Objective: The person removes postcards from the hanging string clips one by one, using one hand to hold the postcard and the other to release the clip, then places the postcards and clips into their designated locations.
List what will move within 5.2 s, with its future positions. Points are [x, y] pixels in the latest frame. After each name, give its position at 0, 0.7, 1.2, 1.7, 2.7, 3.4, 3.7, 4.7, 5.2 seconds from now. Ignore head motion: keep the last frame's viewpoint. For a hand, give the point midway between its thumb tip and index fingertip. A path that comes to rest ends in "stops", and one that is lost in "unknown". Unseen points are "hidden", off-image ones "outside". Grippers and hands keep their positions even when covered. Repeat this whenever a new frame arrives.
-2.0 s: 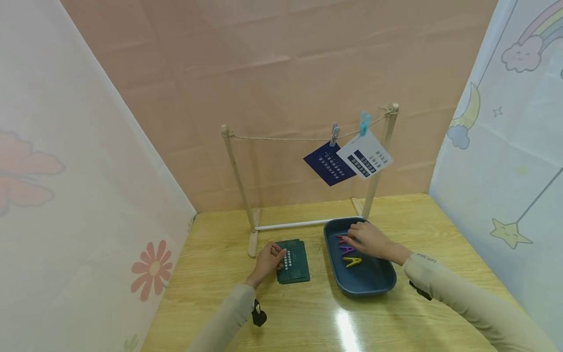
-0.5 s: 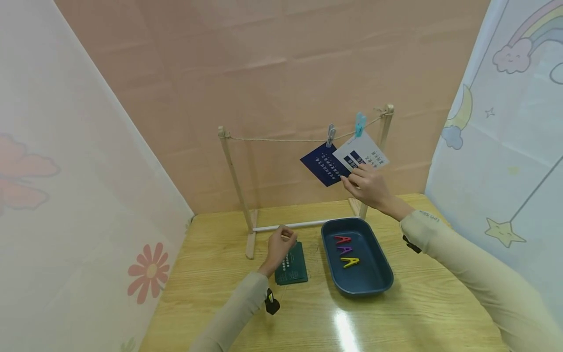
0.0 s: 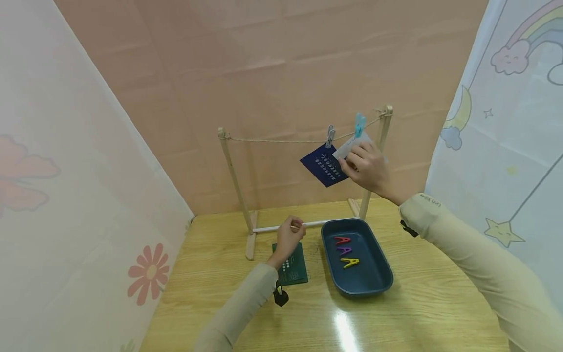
left hand: [309, 226] [317, 215] [320, 202] [322, 201] [327, 182] [327, 186] stops
right hand: [352, 161] [343, 134] [338, 122] [337, 127] [337, 127] [336, 132] [336, 133] [344, 131] [341, 130]

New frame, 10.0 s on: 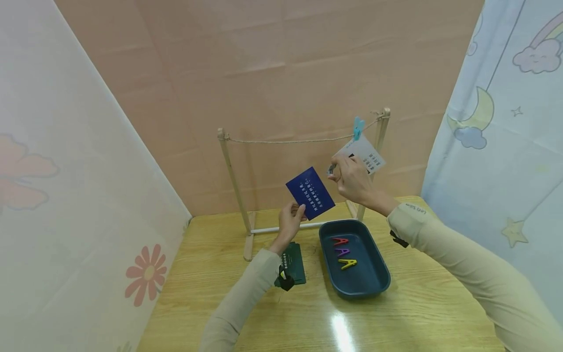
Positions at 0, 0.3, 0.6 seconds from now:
gray clothespin: [332, 169] [332, 174] [330, 182]
right hand: [337, 168] [340, 173] [338, 181]

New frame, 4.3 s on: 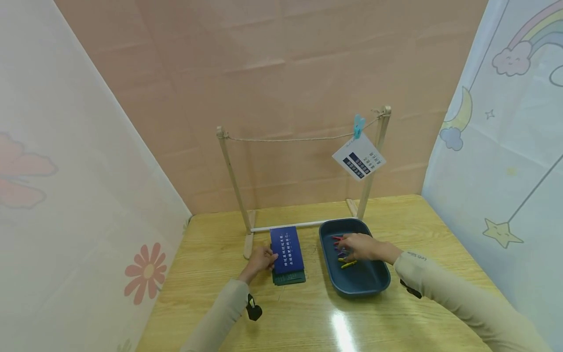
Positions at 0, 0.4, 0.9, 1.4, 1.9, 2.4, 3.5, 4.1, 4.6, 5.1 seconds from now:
dark blue postcard: [287, 249] [287, 252] [285, 255] [285, 256] [285, 258] [284, 259] [287, 263] stops
gray clothespin: [343, 254] [344, 257] [346, 258] [350, 267] [351, 273] stops
left hand: [279, 260] [279, 262] [278, 264] [277, 263] [276, 265] [275, 266] [276, 265] [277, 263] [280, 257] [297, 240]
right hand: [346, 258] [349, 258] [351, 262] [355, 268] [355, 275] [354, 278] [350, 266] [350, 254] [351, 226] [357, 198]

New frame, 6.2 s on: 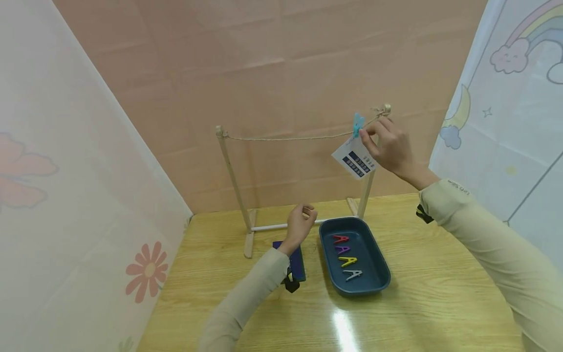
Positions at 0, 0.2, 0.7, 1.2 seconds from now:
left hand: [320, 211] [324, 210] [326, 211] [331, 210]
right hand: [371, 131] [372, 116] [360, 108] [362, 112]

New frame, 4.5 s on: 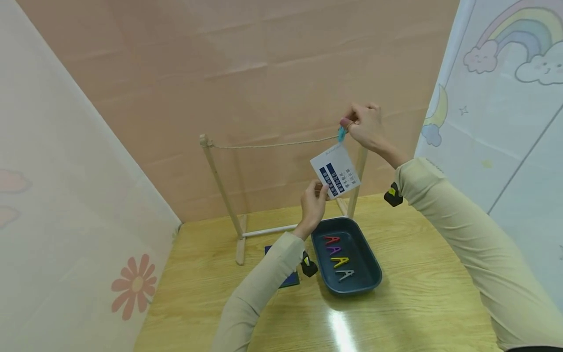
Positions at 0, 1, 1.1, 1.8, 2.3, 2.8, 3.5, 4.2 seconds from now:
white postcard with navy stripes: [335, 171] [320, 183] [320, 183] [314, 186] [310, 188] [305, 194] [299, 204] [289, 222]
light blue clothespin: [341, 133] [340, 128] [341, 127] [338, 126] [336, 139] [333, 159] [329, 189] [327, 211]
left hand: [333, 186] [319, 198] [318, 199] [313, 202] [308, 203] [303, 209] [296, 217] [284, 234]
right hand: [350, 118] [352, 114] [352, 114] [345, 112] [341, 128] [335, 153] [327, 189] [326, 213]

